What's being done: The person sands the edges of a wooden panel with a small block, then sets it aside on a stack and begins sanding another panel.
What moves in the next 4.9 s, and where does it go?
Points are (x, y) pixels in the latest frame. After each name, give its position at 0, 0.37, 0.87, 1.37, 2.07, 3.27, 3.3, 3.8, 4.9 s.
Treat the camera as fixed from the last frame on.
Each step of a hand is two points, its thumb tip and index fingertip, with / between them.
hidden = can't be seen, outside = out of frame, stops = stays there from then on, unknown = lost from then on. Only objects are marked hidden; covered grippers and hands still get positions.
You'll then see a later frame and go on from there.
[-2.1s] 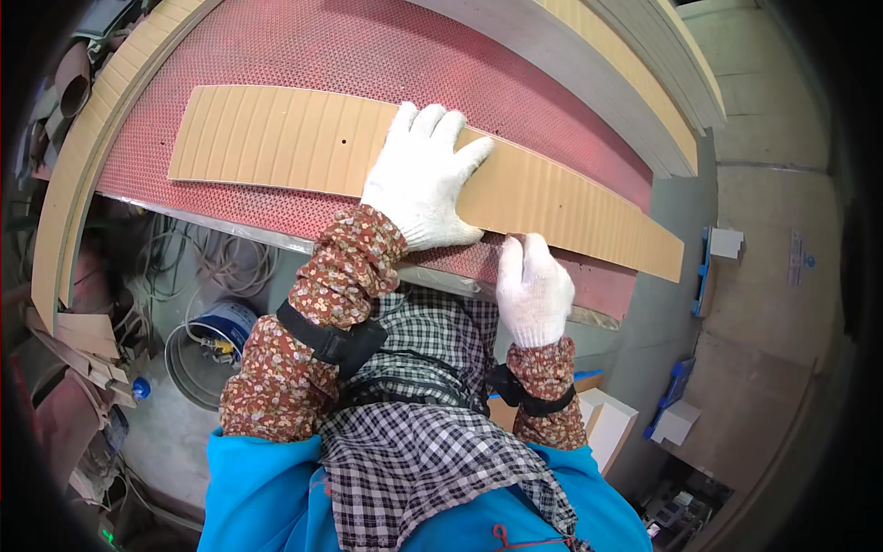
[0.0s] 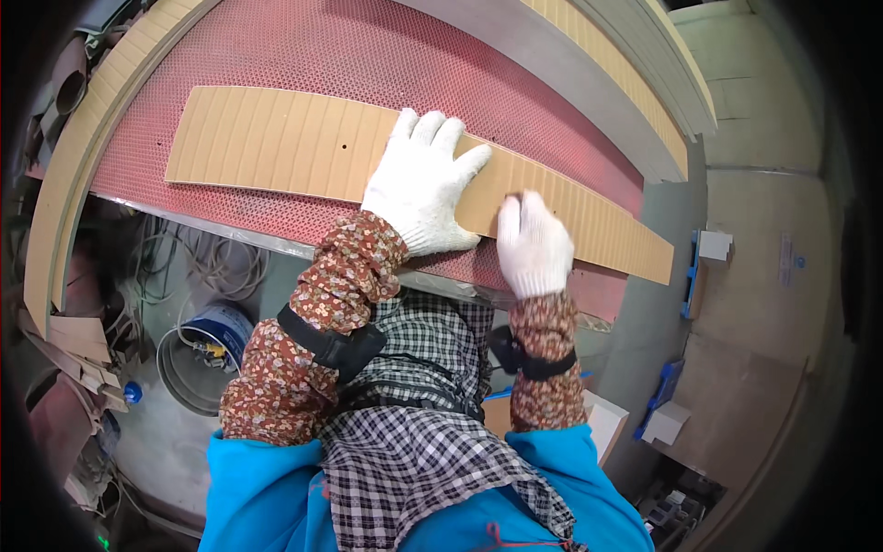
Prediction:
grooved wooden panel: (568, 215) (595, 227) (563, 213) (561, 215) (561, 215) (554, 211) (553, 210) (576, 222) (609, 235)
small reddish-brown sanding block: (516, 197) (536, 149) (514, 228) (509, 277) (522, 277) (545, 265) (545, 265) (559, 261) (554, 175)
left hand: (479, 221)/(489, 148) (480, 228)/(493, 150) (481, 221)/(492, 146) (492, 269)/(517, 217) (507, 286)/(503, 268) (433, 230)/(429, 143) (437, 230)/(432, 145) (485, 236)/(495, 170) (493, 244)/(500, 180)
right hand: (517, 187)/(524, 196) (528, 150)/(534, 162) (511, 228)/(515, 232) (513, 262)/(497, 273) (562, 257)/(493, 269) (540, 269)/(547, 275) (540, 270)/(547, 275) (553, 265)/(556, 272) (546, 181)/(551, 192)

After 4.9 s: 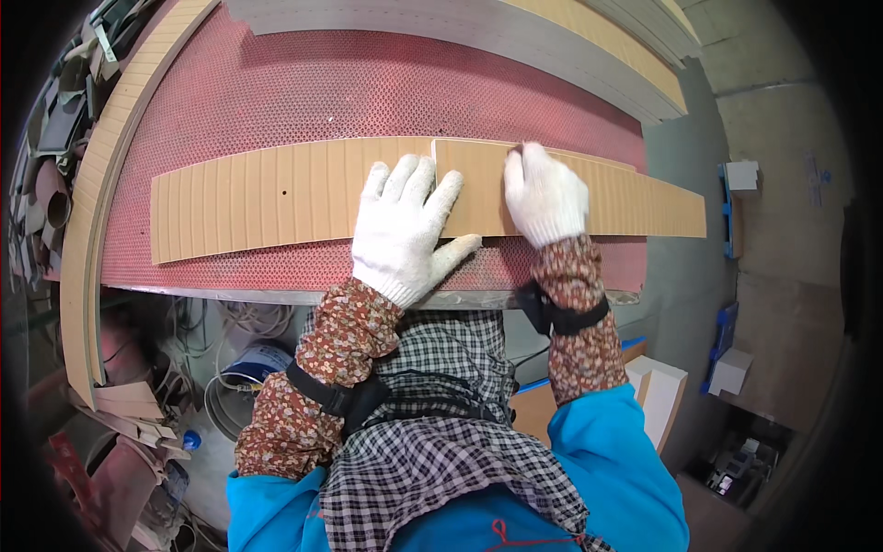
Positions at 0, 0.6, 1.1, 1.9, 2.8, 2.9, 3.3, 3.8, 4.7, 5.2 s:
grooved wooden panel: (593, 197) (566, 189) (566, 186) (566, 191) (585, 195) (592, 196) (568, 190) (593, 196) (592, 197) (571, 195)
small reddish-brown sanding block: (520, 148) (522, 202) (520, 189) (522, 214) (508, 165) (511, 136) (509, 211) (506, 126) (510, 143) (516, 235)
right hand: (511, 157)/(524, 166) (516, 204)/(528, 213) (515, 190)/(526, 198) (518, 217)/(529, 223) (502, 167)/(515, 177) (502, 141)/(517, 152) (506, 211)/(516, 217) (500, 131)/(514, 140) (502, 148)/(516, 156) (505, 243)/(515, 246)

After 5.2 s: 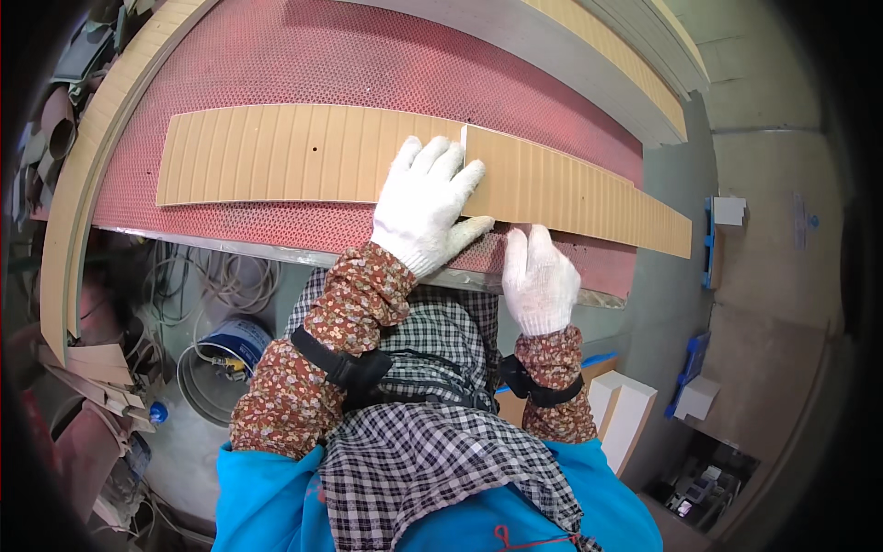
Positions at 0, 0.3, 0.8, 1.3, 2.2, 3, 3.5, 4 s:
small reddish-brown sanding block: (523, 229) (511, 221) (512, 124) (511, 210) (495, 243) (503, 134) (498, 202) (505, 124)
left hand: (483, 220)/(477, 166) (481, 222)/(472, 176) (478, 223)/(471, 175) (481, 223)/(473, 176) (475, 223)/(469, 186) stops
right hand: (512, 235)/(520, 240) (504, 225)/(512, 231) (507, 126)/(519, 142) (505, 212)/(514, 219) (493, 243)/(502, 247) (500, 138)/(510, 151) (494, 202)/(503, 208) (498, 128)/(510, 142)

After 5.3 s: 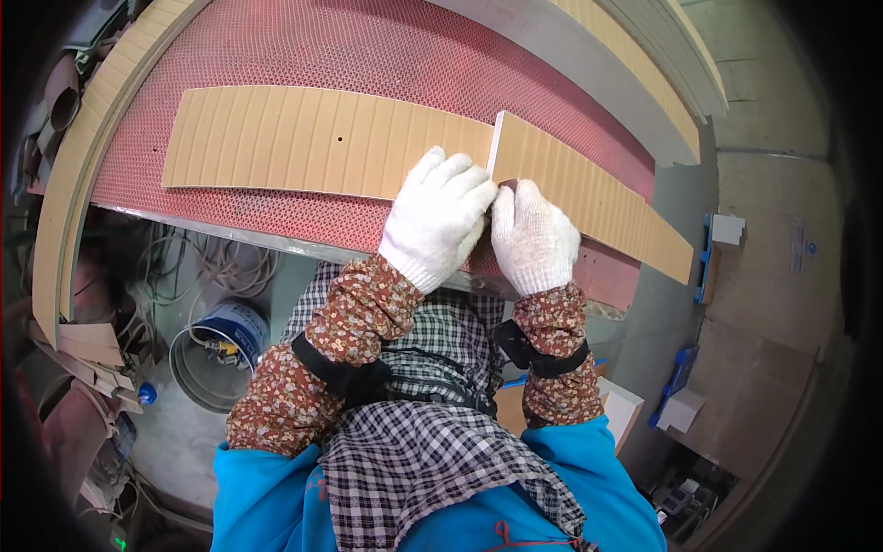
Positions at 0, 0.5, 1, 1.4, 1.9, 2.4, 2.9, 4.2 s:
grooved wooden panel: (596, 201) (604, 207) (601, 205) (609, 209) (612, 210) (596, 204) (611, 210) (618, 213)
small reddish-brown sanding block: (508, 185) (518, 137) (515, 153) (529, 112) (528, 108) (513, 196) (528, 115) (528, 104)
right hand: (502, 192)/(513, 203) (514, 138)/(522, 152) (512, 151)/(519, 164) (516, 117)/(528, 130) (521, 113)/(531, 128) (508, 196)/(515, 205) (519, 116)/(530, 133) (522, 106)/(532, 123)

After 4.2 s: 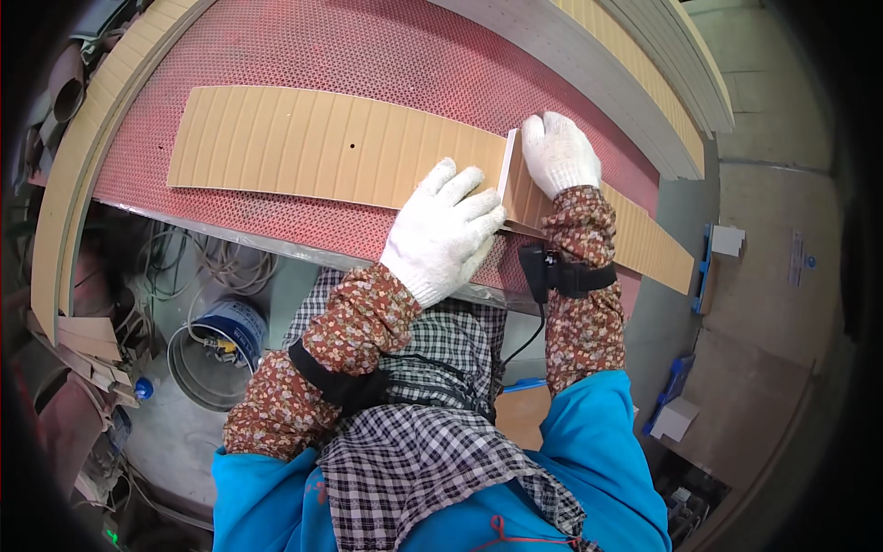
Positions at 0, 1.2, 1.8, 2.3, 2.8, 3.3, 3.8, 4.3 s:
grooved wooden panel: (622, 228) (610, 231) (638, 247) (641, 246) (679, 180) (637, 68) (619, 45) outside
small reddish-brown sanding block: (539, 116) (556, 250) (582, 259) (586, 270) (584, 270) (586, 277) stops
left hand: (486, 238)/(499, 212) (493, 250)/(502, 207) (560, 248)/(590, 188) (573, 240)/(610, 191) (567, 142)/(638, 99) (508, 31)/outside (502, 5)/outside (494, 154)/(530, 86)
right hand: (533, 119)/(542, 135) (550, 255)/(551, 263) (579, 260)/(573, 274) (580, 268)/(577, 282) (580, 269)/(575, 283) (583, 275)/(577, 288) stops

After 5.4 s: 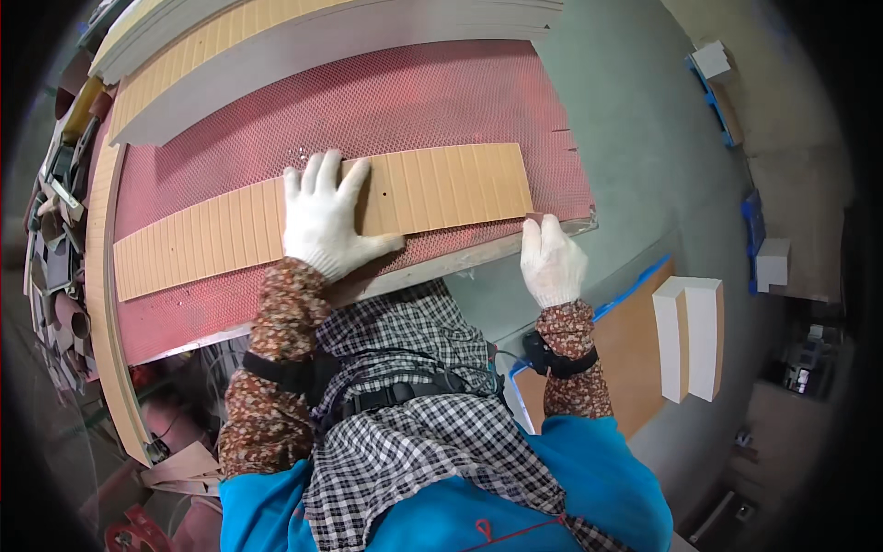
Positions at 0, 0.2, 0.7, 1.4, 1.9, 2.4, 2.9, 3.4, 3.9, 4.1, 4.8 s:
grooved wooden panel: (345, 201) (339, 204) (337, 201) (333, 206) (329, 208) (333, 209) (332, 207) (329, 204) stops
small reddish-brown sanding block: (535, 218) (533, 216) (525, 167) (531, 189) (529, 188) (543, 220) (528, 163) (526, 167) (526, 207) (527, 209) (511, 155)
left hand: (383, 241)/(355, 164) (415, 231)/(379, 159) (418, 224)/(380, 161) (418, 236)/(382, 159) (417, 236)/(382, 158) (417, 234)/(383, 156) (419, 235)/(383, 157) (421, 224)/(382, 154) stops
right hand: (527, 224)/(538, 233) (528, 223)/(540, 229) (522, 171)/(535, 178) (526, 192)/(539, 200) (527, 193)/(538, 199) (537, 225)/(550, 231) (523, 166)/(537, 174) (524, 172)/(539, 178) (523, 215)/(538, 223) (523, 216)/(537, 224) (511, 162)/(526, 166)

